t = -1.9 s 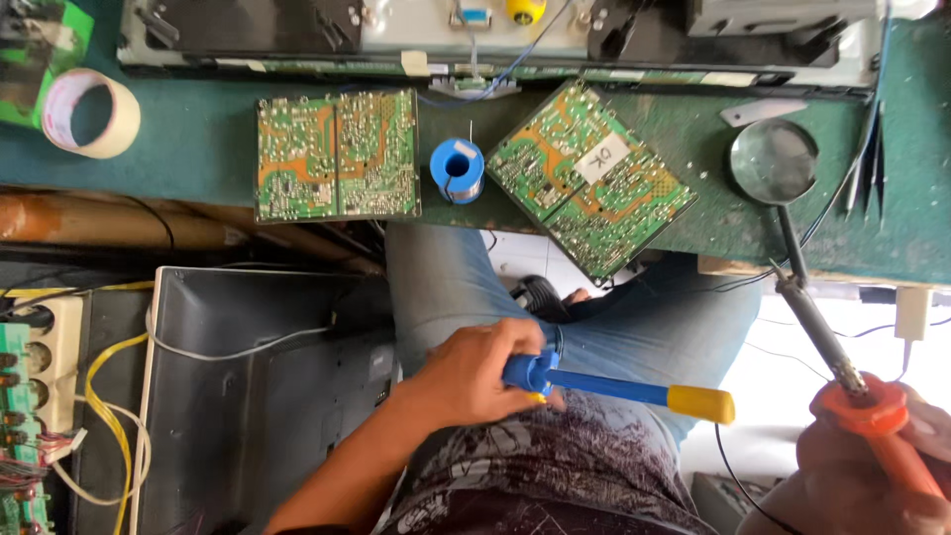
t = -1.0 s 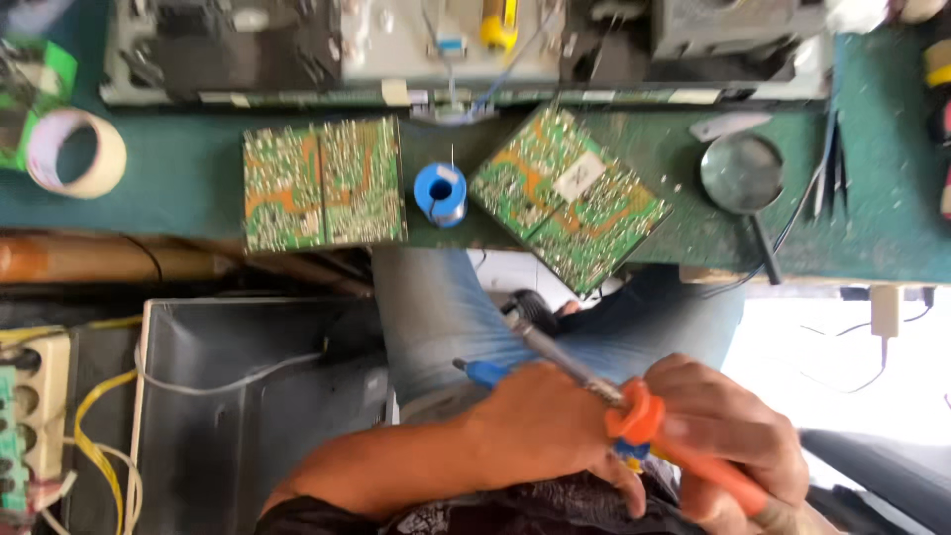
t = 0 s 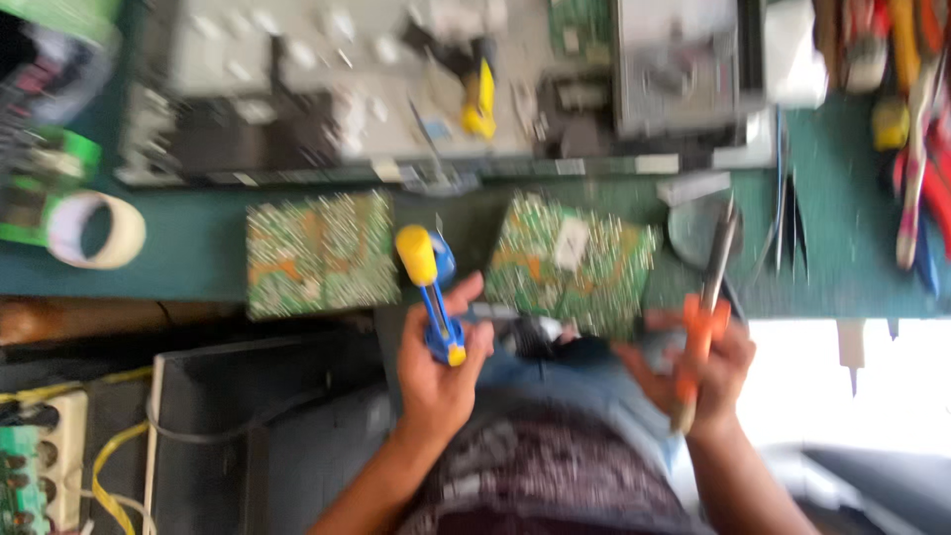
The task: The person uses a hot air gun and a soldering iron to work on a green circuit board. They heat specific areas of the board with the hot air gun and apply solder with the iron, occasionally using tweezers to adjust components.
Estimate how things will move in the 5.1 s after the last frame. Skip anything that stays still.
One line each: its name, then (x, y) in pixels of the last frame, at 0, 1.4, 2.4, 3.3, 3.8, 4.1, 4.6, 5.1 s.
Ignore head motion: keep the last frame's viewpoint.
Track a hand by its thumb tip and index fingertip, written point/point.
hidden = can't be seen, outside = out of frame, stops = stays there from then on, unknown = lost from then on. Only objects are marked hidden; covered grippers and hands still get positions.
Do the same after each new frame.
blue and yellow desoldering pump: (446, 336) (474, 320) (464, 313) (479, 429) (632, 500) (498, 363) (391, 262) (463, 243)
orange-handled soldering iron: (703, 317) (661, 381) (785, 392) (799, 468) (672, 469) (904, 421) (660, 372) (643, 377)
green circuit board with OK label: (569, 267) (581, 279) (618, 250) stops
left hand: (483, 339)/(464, 319) (516, 321)/(500, 300) (519, 326)/(501, 287) (494, 482)/(490, 410) outside/(630, 476) (521, 425)/(534, 364) (343, 340)/(407, 224) (459, 310)/(475, 206)
right hand: (623, 356)/(666, 371) (629, 375)/(676, 385) (775, 413)/(772, 382) outside/(800, 520) outside/(723, 503) (914, 451)/(892, 449) (671, 400)/(678, 398) (654, 403)/(665, 397)

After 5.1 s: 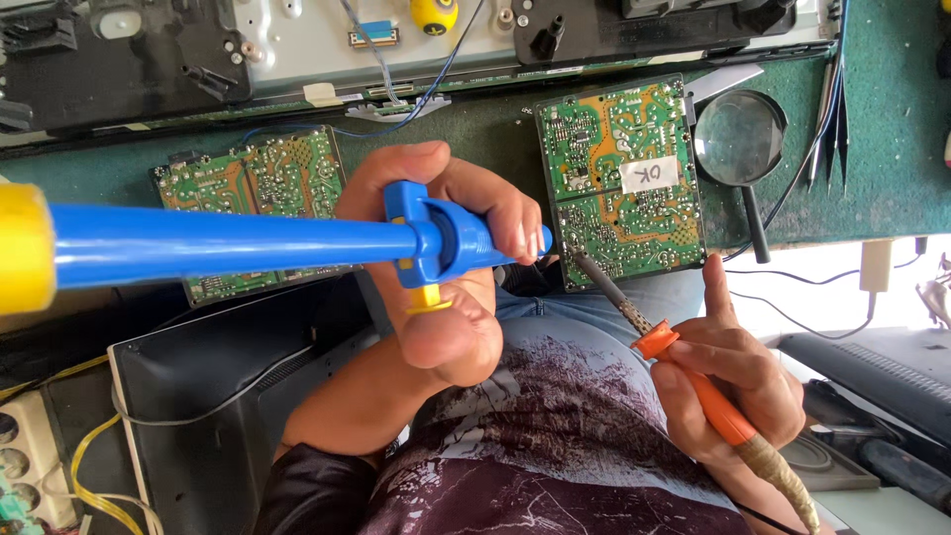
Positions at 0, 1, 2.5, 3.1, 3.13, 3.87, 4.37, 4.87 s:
blue and yellow desoldering pump: (423, 238) (462, 230) (478, 231) (480, 228) (481, 229) (484, 231) (487, 229) (384, 250)
orange-handled soldering iron: (655, 340) (641, 350) (635, 354) (637, 351) (637, 351) (637, 352) (638, 351) (713, 369)
left hand: (426, 351)/(437, 173) (464, 341)/(466, 159) (485, 332)/(493, 160) (487, 327)/(495, 160) (487, 327)/(495, 160) (491, 333)/(498, 164) (497, 331)/(503, 162) (368, 385)/(406, 178)
right hand: (670, 370)/(681, 361) (646, 382)/(658, 376) (640, 390)/(651, 382) (646, 383)/(650, 378) (646, 383)/(651, 377) (648, 382)/(655, 380) (647, 383)/(656, 379) (726, 392)/(722, 395)

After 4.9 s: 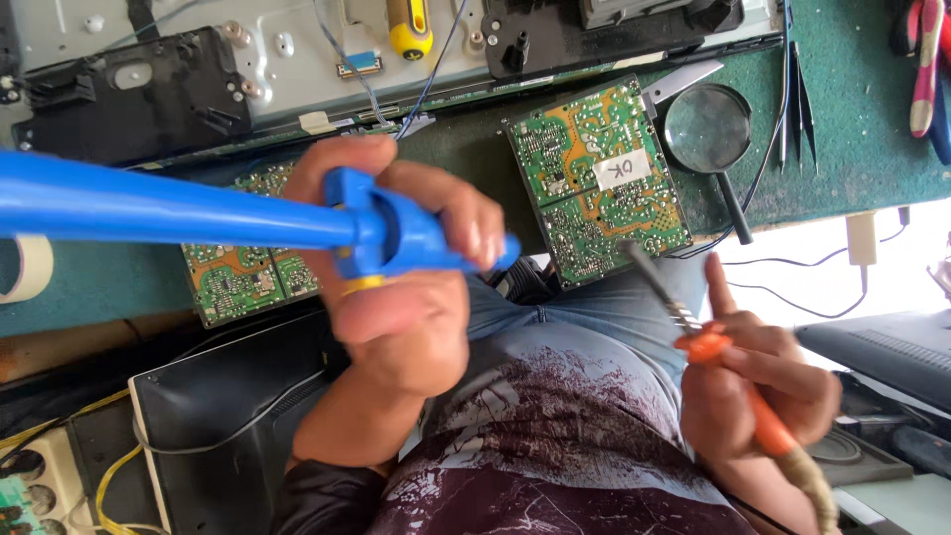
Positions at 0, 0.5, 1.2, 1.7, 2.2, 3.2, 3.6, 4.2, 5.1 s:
blue and yellow desoldering pump: (369, 229) (614, 405) (480, 279) (494, 253) (490, 253) (495, 256) (494, 256) (385, 241) (447, 214)
orange-handled soldering iron: (703, 343) (710, 406) (736, 317) (672, 319) (665, 317) (635, 314) stops
left hand: (358, 337)/(387, 172) (633, 496)/(601, 368) (547, 319)/(504, 260) (548, 272)/(509, 230) (538, 267)/(508, 232) (543, 268)/(510, 225) (542, 268)/(512, 226) (382, 347)/(389, 178) (457, 297)/(456, 155)
right hand: (717, 364)/(714, 367) (768, 481)/(751, 442) (752, 340)/(779, 336) (689, 344)/(712, 343) (675, 345)/(696, 342) (643, 336)/(661, 334) (637, 338)/(654, 339) stops

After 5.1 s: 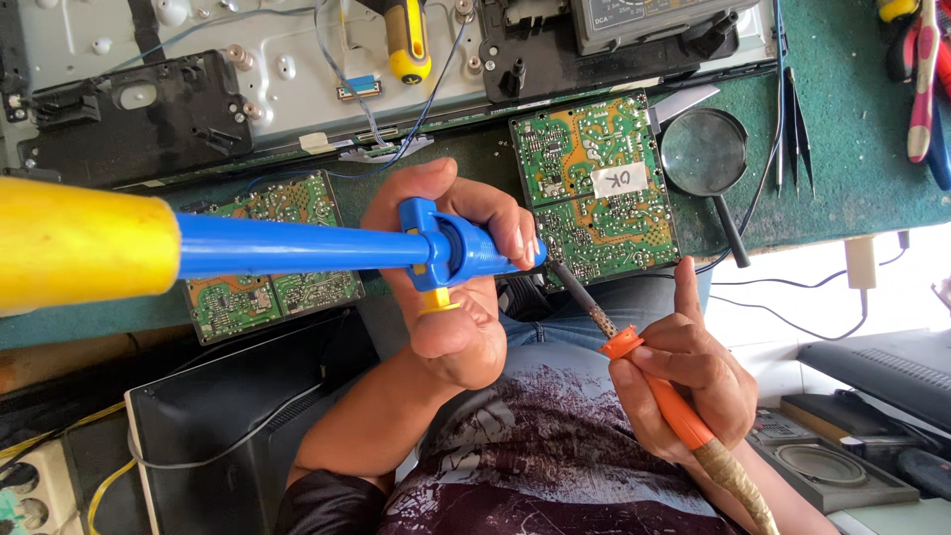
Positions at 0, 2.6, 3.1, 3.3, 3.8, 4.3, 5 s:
blue and yellow desoldering pump: (434, 248) (201, 121) outside outside (293, 125) stops
orange-handled soldering iron: (623, 343) hidden hidden hidden (749, 420) (707, 409) (652, 358)
blue spool of solder wire: (387, 243) (387, 243) (387, 243) (387, 243) (393, 248) (550, 454) (514, 378)
left hand: (441, 332)/(446, 187) (289, 170)/(234, 90) outside outside (407, 282)/(408, 252) (571, 478)/(581, 440) (572, 414)/(567, 358)

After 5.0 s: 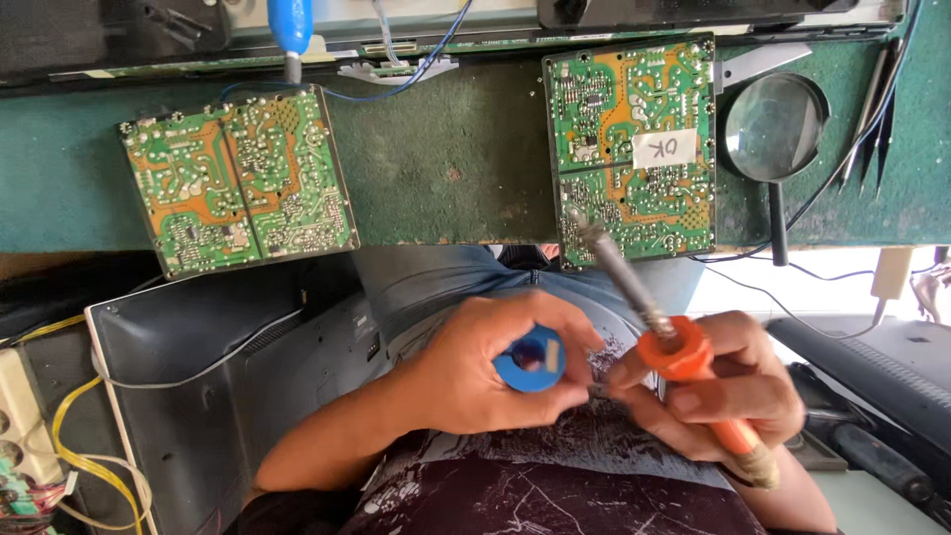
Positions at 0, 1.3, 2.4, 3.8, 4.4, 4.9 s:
blue and yellow desoldering pump: (290, 15) (290, 15) (290, 15) (290, 15) (290, 15) outside
orange-handled soldering iron: (676, 349) (691, 329) (679, 326) stops
blue spool of solder wire: (529, 358) (525, 247) (522, 239) (534, 241) (475, 196) (475, 196)
left hand: (587, 402)/(594, 347) (552, 260)/(551, 186) (549, 259)/(544, 176) (557, 265)/(558, 184) (531, 219)/(502, 157) outside
right hand: (657, 414)/(669, 398) (707, 365)/(715, 344) (691, 367)/(705, 345) (688, 363)/(705, 346) stops

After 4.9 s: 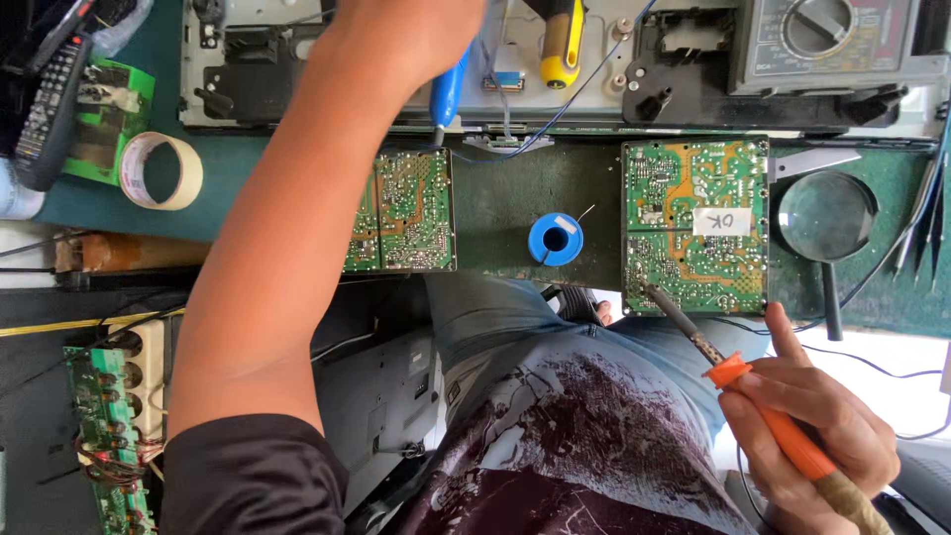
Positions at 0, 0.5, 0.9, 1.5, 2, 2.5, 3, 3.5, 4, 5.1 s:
blue and yellow desoldering pump: (455, 59) (420, 113) (367, 196) (592, 381) (690, 427) (449, 253) (521, 252) (550, 250) (566, 244) (595, 244)
orange-handled soldering iron: (728, 372) (742, 374) (736, 372) (937, 424) (755, 402) (811, 402) (735, 376) (726, 373) (722, 373) (717, 378)
right hand: (732, 403)/(747, 393) (742, 408)/(761, 398) (739, 403)/(755, 397) outside (810, 485)/(769, 454) (832, 430)/(862, 436) (759, 409)/(765, 397) (745, 401)/(753, 395) (740, 407)/(746, 396) (729, 412)/(735, 400)

